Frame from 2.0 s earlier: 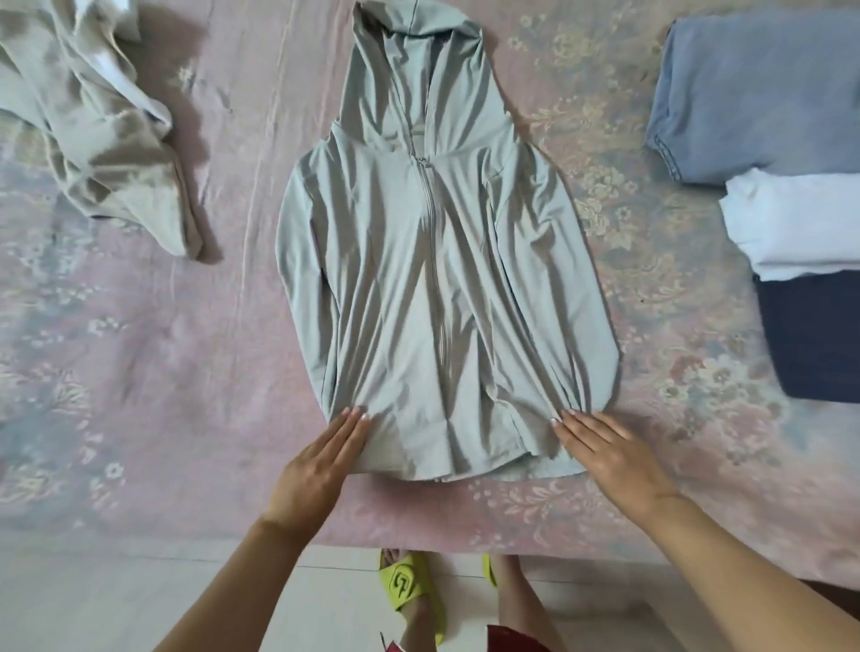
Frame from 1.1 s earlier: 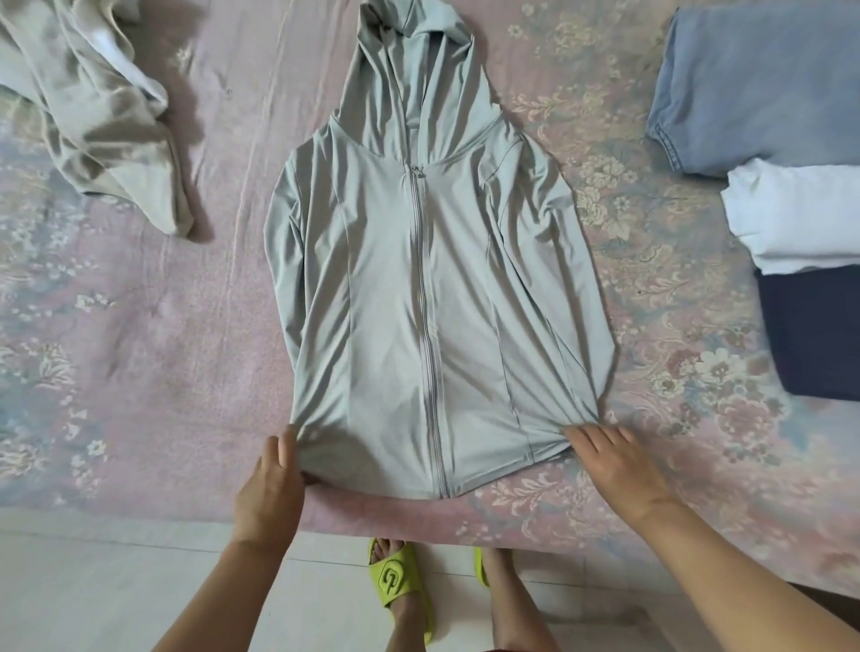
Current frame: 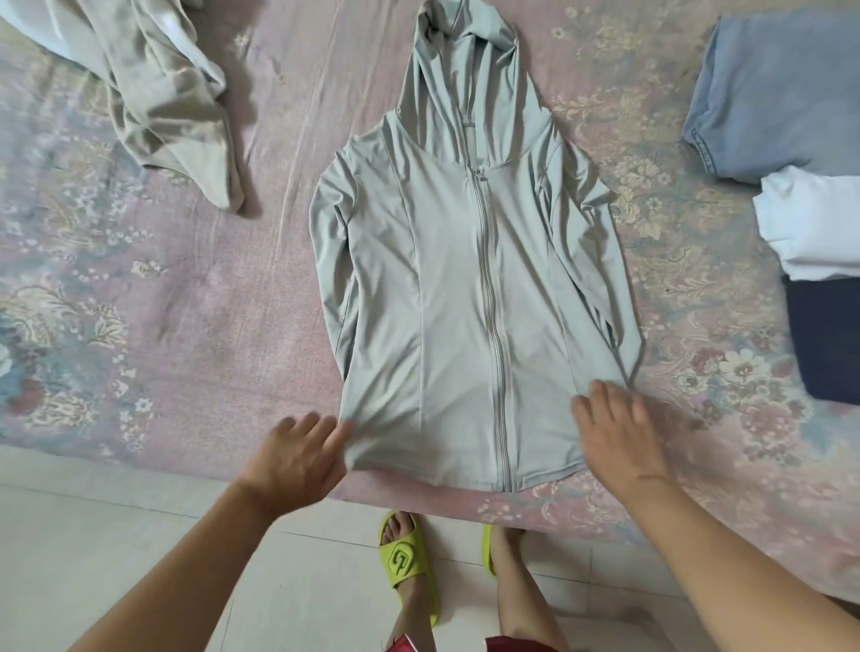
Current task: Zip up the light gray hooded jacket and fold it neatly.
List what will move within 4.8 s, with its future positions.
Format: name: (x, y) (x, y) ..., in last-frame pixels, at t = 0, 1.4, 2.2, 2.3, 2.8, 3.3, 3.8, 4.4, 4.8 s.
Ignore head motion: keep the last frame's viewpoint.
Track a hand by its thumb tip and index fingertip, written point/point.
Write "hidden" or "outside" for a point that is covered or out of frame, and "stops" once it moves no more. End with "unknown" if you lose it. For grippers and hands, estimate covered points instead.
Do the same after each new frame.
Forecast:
light gray hooded jacket: (481, 276) (472, 262) (451, 250) (450, 251) (431, 239) (399, 228) (370, 191) (212, 140) outside
left hand: (348, 441)/(357, 414) (286, 278)/(277, 287) (232, 310)/(217, 282) (239, 322)/(221, 290) (168, 237)/(154, 253) (188, 281)/(194, 272) (48, 238)/(58, 304) outside outside
right hand: (588, 433)/(581, 396) (415, 364)/(422, 329) (375, 358)/(375, 310) (349, 356)/(351, 312) (240, 354)/(245, 349) (221, 273)/(185, 294) (77, 278)/(69, 263) outside outside

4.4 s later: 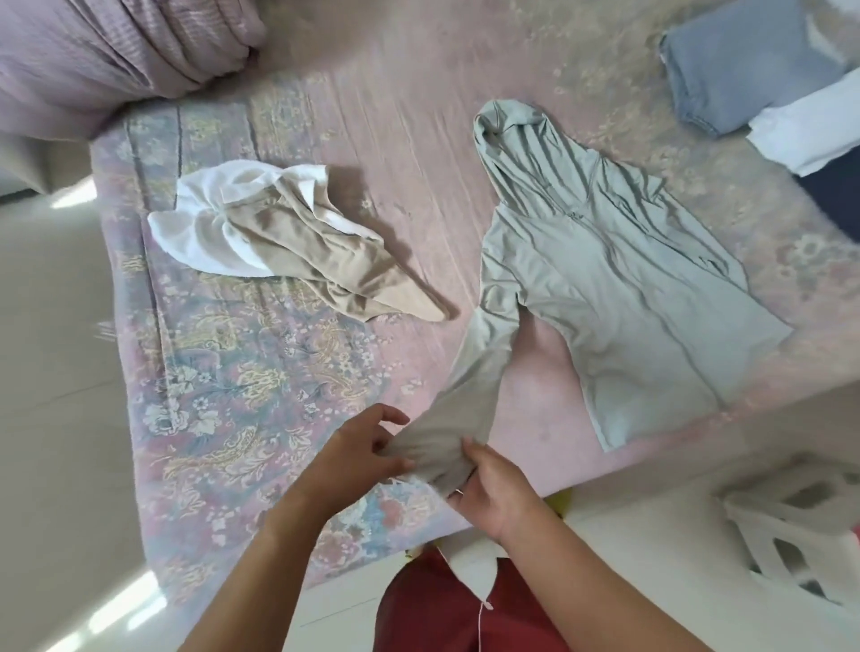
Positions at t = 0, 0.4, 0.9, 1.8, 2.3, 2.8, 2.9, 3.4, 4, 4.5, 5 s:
light gray hooded jacket: (611, 282) (602, 301) (611, 305) (624, 282) (687, 240) (630, 253) (623, 253) (623, 248) (620, 280) (631, 255) (635, 257)
left hand: (405, 468)/(408, 433) (396, 431)/(379, 415) (357, 454)/(370, 408) (361, 425)/(385, 405) (611, 177)/(647, 133) (565, 275)/(540, 264) (562, 271)/(537, 256) (579, 235)/(548, 226) (614, 246)/(597, 228) (714, 244)/(695, 227) (735, 231)/(741, 239)
right hand: (455, 439)/(437, 436) (393, 478)/(416, 452) (438, 469)/(435, 464) (380, 473)/(386, 461) (672, 180)/(682, 181) (712, 144)/(705, 138) (707, 149)/(701, 145) (636, 177)/(626, 169) (697, 238)/(711, 243) (736, 172)/(748, 173) (729, 217)/(734, 233)

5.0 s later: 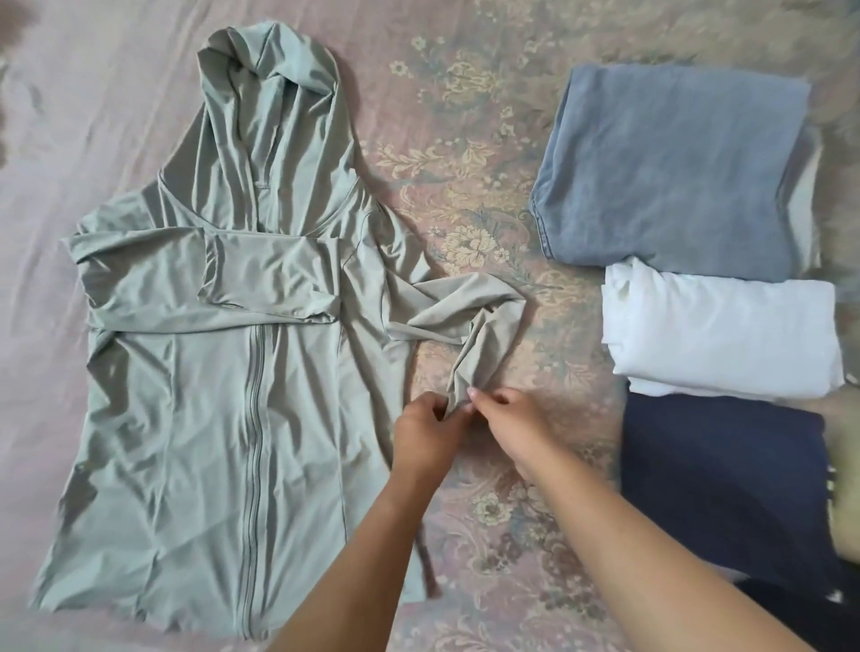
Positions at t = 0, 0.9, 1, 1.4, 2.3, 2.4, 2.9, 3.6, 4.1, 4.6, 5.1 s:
light gray hooded jacket: (255, 356) (254, 422) (249, 473) (268, 476) (384, 480) (403, 491) (424, 546) (399, 528) (347, 486) (265, 429) outside
left hand: (463, 406)/(447, 425) outside unknown
right hand: (464, 382)/(467, 409) outside outside outside outside outside unknown

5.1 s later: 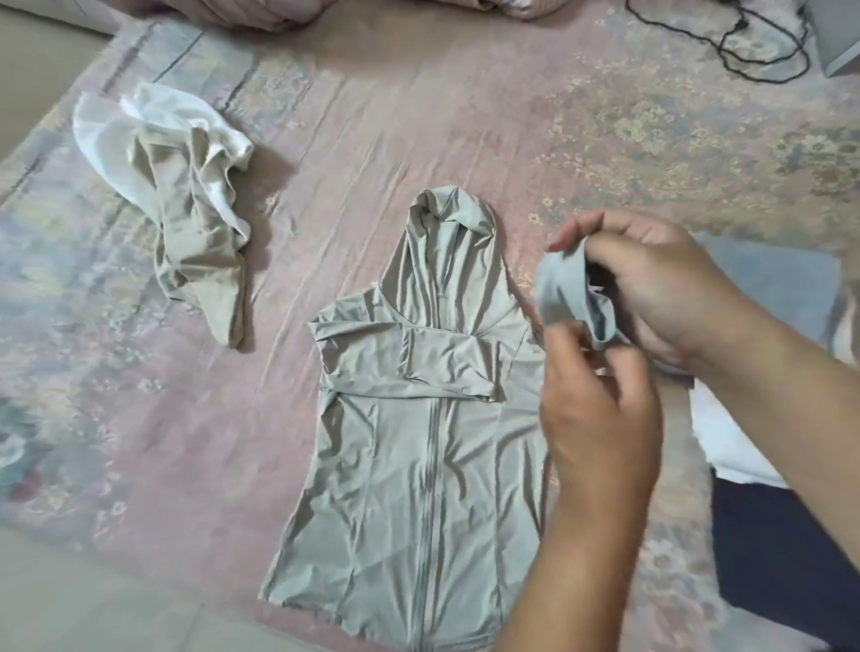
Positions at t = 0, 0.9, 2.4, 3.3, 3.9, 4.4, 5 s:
light gray hooded jacket: (433, 423) (424, 404) (441, 387) (421, 421) (418, 451) (416, 456) (409, 461)
left hand: (613, 349)/(606, 337) (351, 352)/(344, 358) (427, 355)/(427, 322) (365, 399)/(392, 372) (343, 439)/(365, 409) (320, 572)/(314, 520) (267, 580)/(259, 591)
right hand: (572, 254)/(557, 257) (452, 351)/(449, 356) (455, 198)/(485, 182) (442, 453)/(442, 438) (468, 474)/(466, 449) (514, 580)/(527, 593) (505, 646)/(497, 615)

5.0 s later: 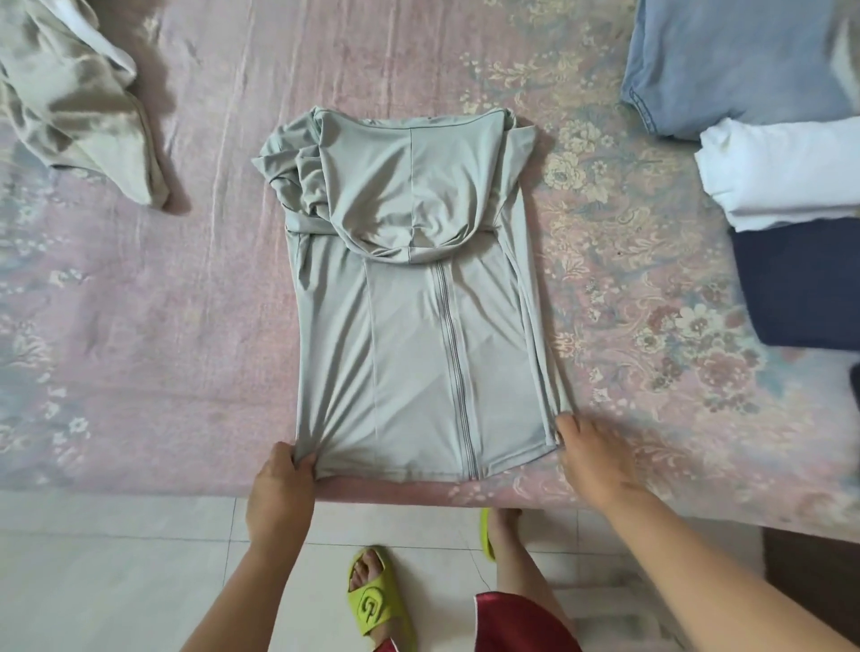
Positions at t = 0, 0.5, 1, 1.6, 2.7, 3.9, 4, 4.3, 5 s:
light gray hooded jacket: (423, 296) (420, 297) (425, 299) (425, 299) (473, 289) (480, 298) (481, 297) (480, 305) (485, 274)
left hand: (299, 456)/(294, 468) (305, 457)/(290, 424) (368, 465)/(373, 423) (272, 208)/(330, 193) (497, 113)/(505, 128) (519, 195)/(543, 168) (519, 195)/(543, 168) (514, 191)/(526, 167) (437, 111)/(424, 105)
right hand: (574, 442)/(557, 420) (538, 434)/(551, 392) (493, 423)/(501, 373) (280, 439)/(316, 403) (558, 417)/(556, 406) (493, 336)/(526, 320) (494, 334)/(526, 317) (523, 367)/(548, 346) (482, 127)/(487, 96)

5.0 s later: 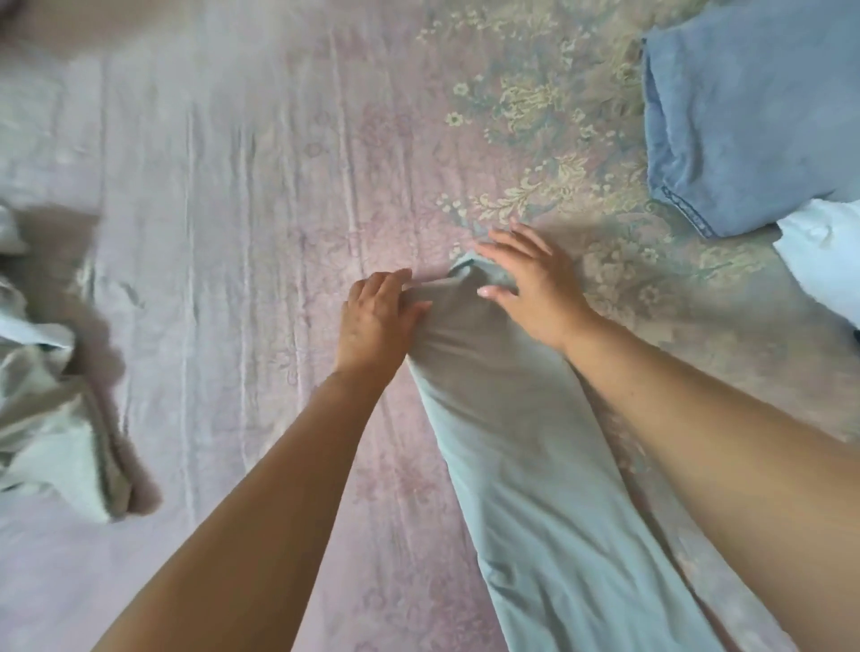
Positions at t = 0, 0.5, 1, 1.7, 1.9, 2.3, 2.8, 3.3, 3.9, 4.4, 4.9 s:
light gray hooded jacket: (537, 470) (534, 443) (508, 425) (500, 421) (511, 451) (511, 456) (512, 446) (452, 364) (471, 409) (464, 413) (463, 411)
left hand: (426, 298)/(407, 280) (425, 297)/(399, 306) (392, 268)/(383, 271) (435, 371)/(419, 365) (453, 445)/(442, 442) (485, 426)/(447, 354) (427, 365)/(397, 298) (364, 302)/(364, 267) (414, 501)/(435, 476) (430, 396)/(410, 336) (439, 408)/(421, 362)
right hand: (485, 290)/(481, 249) (485, 274)/(503, 255) (467, 263)/(474, 239) (544, 353)/(522, 327) (572, 432)/(539, 399) (504, 405)/(490, 323) (469, 351)/(445, 288) (465, 270)/(440, 243) (555, 432)/(543, 438) (483, 400)/(471, 345) (468, 404)/(474, 348)

